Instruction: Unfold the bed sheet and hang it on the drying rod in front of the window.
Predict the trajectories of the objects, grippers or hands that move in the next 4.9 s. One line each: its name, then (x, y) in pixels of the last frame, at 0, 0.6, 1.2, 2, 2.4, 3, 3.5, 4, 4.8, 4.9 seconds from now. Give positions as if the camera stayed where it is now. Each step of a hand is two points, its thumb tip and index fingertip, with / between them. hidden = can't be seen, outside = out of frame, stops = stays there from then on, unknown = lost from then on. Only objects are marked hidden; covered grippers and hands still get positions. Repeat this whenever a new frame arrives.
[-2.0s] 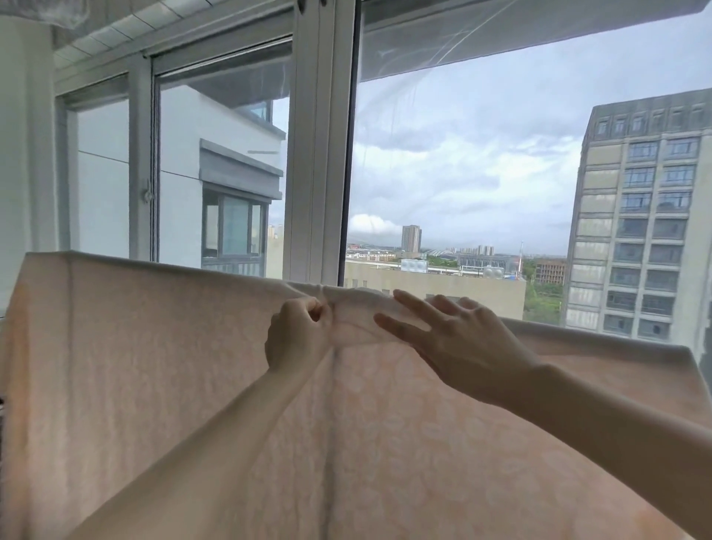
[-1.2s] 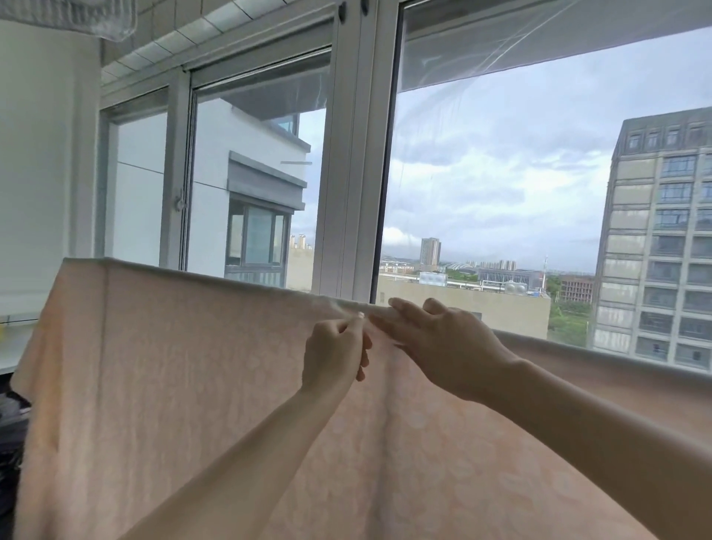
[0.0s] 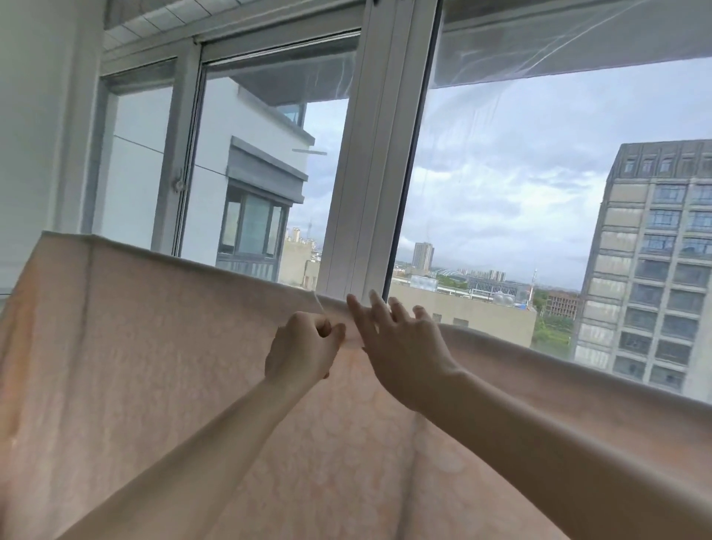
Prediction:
peach patterned bed sheet: (356, 423) (355, 417) (336, 425) (292, 410) (262, 403) (233, 397) (231, 388) (230, 381) (166, 365) (164, 365)
left hand: (341, 318)/(333, 347) (324, 281)/(319, 312) (307, 294)/(299, 329) (290, 299)/(290, 331) (288, 274)/(281, 307) (255, 299)/(251, 328) (242, 288)/(245, 321) (231, 268)/(231, 299) (208, 290)/(204, 319) (205, 279)/(203, 310)
right hand: (365, 341)/(349, 287) (376, 357)/(361, 315) (375, 353)/(348, 313) (325, 332)/(299, 288) (340, 339)/(305, 304) (306, 333)/(282, 298) (288, 322)/(271, 285) (294, 327)/(270, 296) (253, 303)/(233, 271) (253, 305)/(230, 275)

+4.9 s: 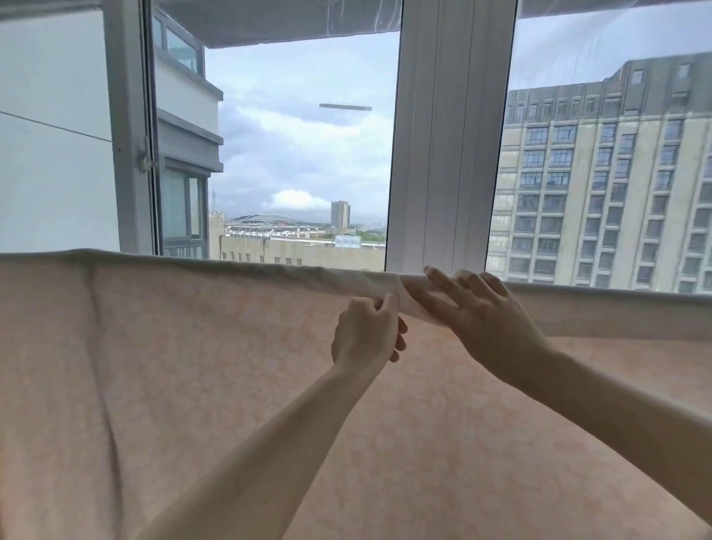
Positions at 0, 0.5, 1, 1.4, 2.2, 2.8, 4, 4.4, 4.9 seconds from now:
peach patterned bed sheet: (378, 412) (372, 413) (354, 407) (359, 398) (331, 398) (334, 380) (280, 374) (266, 375) (255, 375)
left hand: (393, 290)/(405, 331) (342, 287)/(354, 315) (341, 294)/(353, 324) (317, 257)/(314, 286) (286, 284)/(298, 316) (259, 248)/(236, 274) (221, 285)/(223, 315) (187, 266)/(189, 259) (157, 280)/(168, 270)
right hand: (461, 310)/(418, 278) (454, 312)/(412, 279) (407, 308)/(374, 276) (407, 316)/(373, 287) (341, 314)/(312, 277) (347, 314)/(315, 279) (256, 298)/(235, 260) (262, 303)/(240, 274) (262, 297)/(240, 273)

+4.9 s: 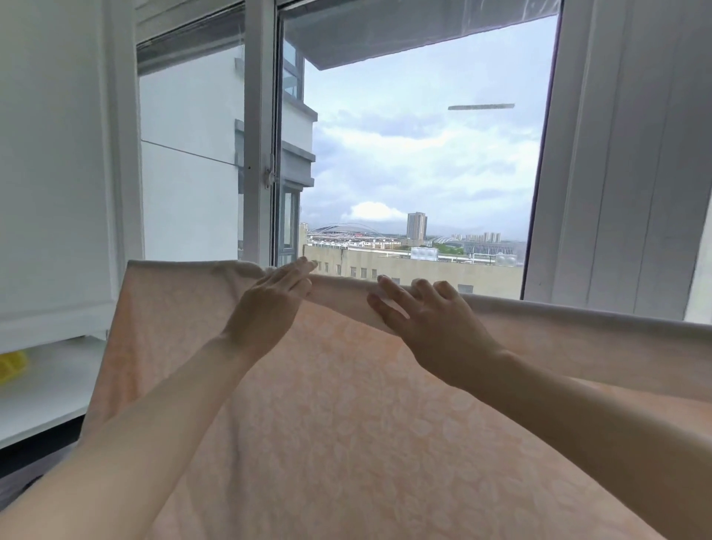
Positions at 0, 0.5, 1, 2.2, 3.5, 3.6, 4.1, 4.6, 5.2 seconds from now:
peach patterned bed sheet: (400, 418) (376, 406) (349, 397) (327, 387) (288, 365) (285, 363) (277, 368) (275, 361) (266, 358)
left hand: (297, 296)/(307, 287) (279, 298)/(288, 295) (282, 299)/(289, 290) (245, 298)/(253, 296) (211, 258)/(230, 265) (211, 256)/(217, 266) (178, 299)/(185, 301) (181, 287)/(199, 263) (167, 275)/(182, 268)
right hand: (413, 325)/(385, 294) (395, 322)/(365, 287) (331, 307)/(305, 279) (334, 313)/(300, 281) (299, 307)/(270, 278) (295, 307)/(266, 278) (295, 302)/(264, 279) (284, 304)/(257, 284) (278, 300)/(254, 281)

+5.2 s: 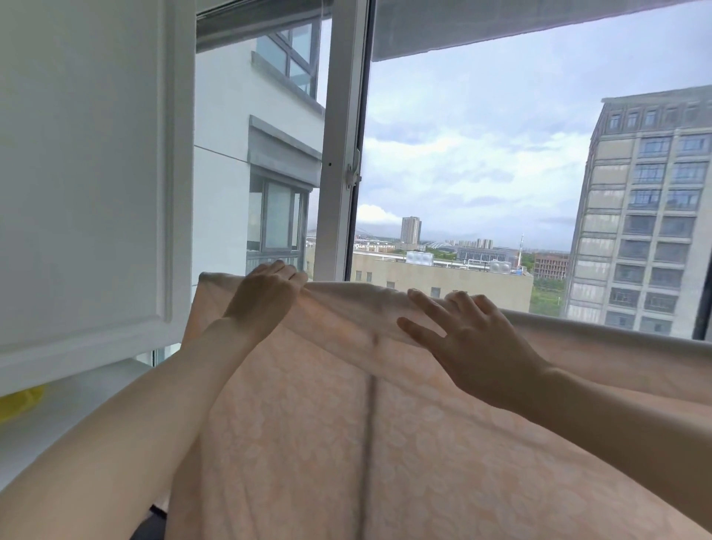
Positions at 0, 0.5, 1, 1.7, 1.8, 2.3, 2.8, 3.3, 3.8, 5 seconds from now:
peach patterned bed sheet: (434, 423) (400, 425) (370, 406) (369, 400) (369, 402) (346, 396) (306, 380) (302, 381) (279, 372) (289, 383)
left hand: (271, 297)/(291, 289) (260, 303)/(279, 300) (270, 311)/(282, 298) (232, 309)/(245, 315) (230, 307)/(242, 312) (242, 299)/(246, 301) (221, 276)/(227, 276) (213, 266)/(221, 282) (173, 264)/(183, 262) (197, 285)/(207, 287)
right hand: (447, 342)/(411, 315) (416, 332)/(384, 289) (337, 310)/(315, 280) (351, 315)/(326, 289) (343, 316)/(322, 292) (294, 322)/(290, 282) (282, 300)/(259, 278) (286, 295)/(253, 274) (288, 291)/(257, 272) (245, 274)/(256, 281)

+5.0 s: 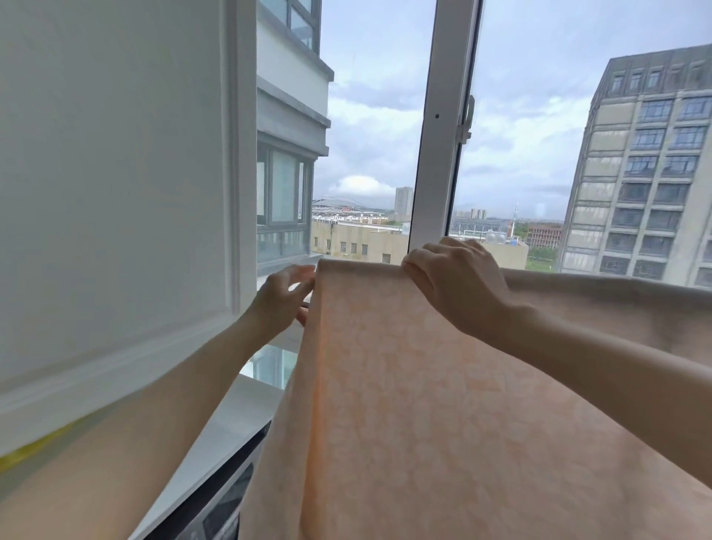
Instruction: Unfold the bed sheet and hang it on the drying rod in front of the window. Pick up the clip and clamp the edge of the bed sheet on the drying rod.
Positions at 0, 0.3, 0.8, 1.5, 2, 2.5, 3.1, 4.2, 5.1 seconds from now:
peach patterned bed sheet: (478, 406) (484, 409) (478, 425) outside stops
left hand: (315, 275)/(320, 275) (293, 258)/(302, 264) (320, 300)/(316, 300) (256, 414)/(272, 393) outside unknown
right hand: (405, 261)/(412, 270) (407, 245)/(413, 254) (413, 293)/(398, 274) (541, 425)/(513, 379) unknown

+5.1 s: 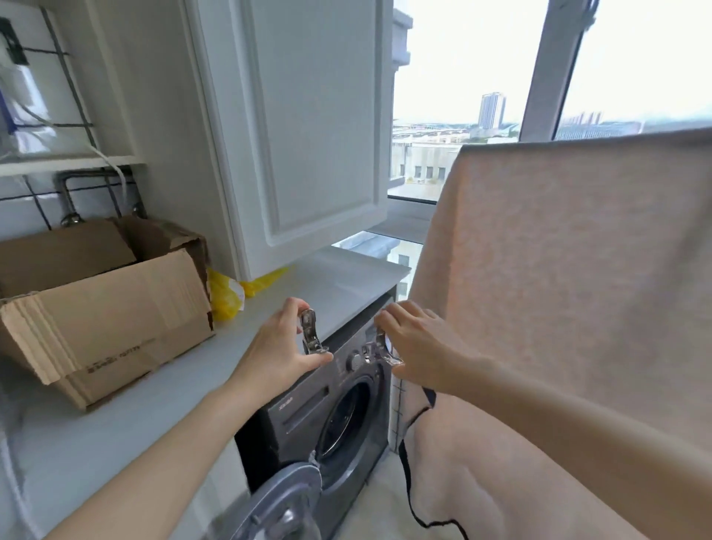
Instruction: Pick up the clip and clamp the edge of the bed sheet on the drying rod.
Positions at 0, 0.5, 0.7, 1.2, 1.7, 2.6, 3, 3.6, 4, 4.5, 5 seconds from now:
metal spring clip: (310, 332) (484, 263) (558, 229) (627, 135) (613, 112) (618, 109) (618, 109) hidden hidden hidden hidden
metal spring clip: (378, 349) (542, 309) (591, 277) (630, 188) (626, 204) (654, 214) outside outside outside hidden hidden
left hand: (335, 357)/(311, 313) (496, 286)/(485, 244) (564, 252)/(546, 206) (613, 159)/(604, 121) (603, 118)/(597, 89) (646, 131)/(672, 111) outside outside outside outside unknown
right hand: (391, 362)/(379, 325) (559, 321)/(552, 284) (613, 299)/(615, 257) (634, 193)/(657, 144) (642, 207)/(657, 164) (681, 230)/(694, 189) outside outside outside unknown

